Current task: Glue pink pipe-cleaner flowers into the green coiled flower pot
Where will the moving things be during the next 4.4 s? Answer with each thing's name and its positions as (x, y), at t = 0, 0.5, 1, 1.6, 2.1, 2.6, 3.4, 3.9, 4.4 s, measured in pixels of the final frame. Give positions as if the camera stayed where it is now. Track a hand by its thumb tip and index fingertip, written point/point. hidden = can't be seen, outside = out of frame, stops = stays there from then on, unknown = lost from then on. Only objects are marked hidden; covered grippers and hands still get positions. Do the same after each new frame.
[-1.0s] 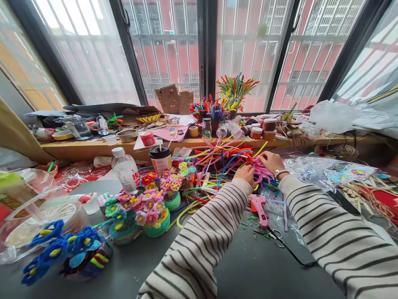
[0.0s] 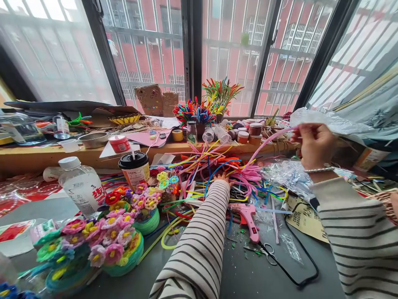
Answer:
pink pipe cleaner: (269, 140) (236, 166) (198, 195) (193, 223) (192, 223) (198, 221) (190, 245) (187, 245) (186, 246)
pink pipe cleaner: (270, 141) (240, 166) (201, 197) (197, 222) (198, 222) (202, 218) (245, 198) (221, 212) (224, 210)
left hand: (235, 184)/(230, 175) (240, 181)/(235, 170) (210, 200)/(208, 200) (202, 222)/(204, 218) (198, 222)/(199, 220) (198, 220)/(199, 219) (185, 228)/(190, 240) (176, 217)/(183, 210) (174, 217)/(179, 200)
right hand: (301, 125)/(298, 129) (294, 173)/(290, 172) (249, 199)/(243, 197) (225, 209)/(223, 209) (222, 213)/(221, 208) (232, 210)/(231, 206) (261, 197)/(263, 201) (247, 204)/(244, 200) (258, 201)/(254, 199)

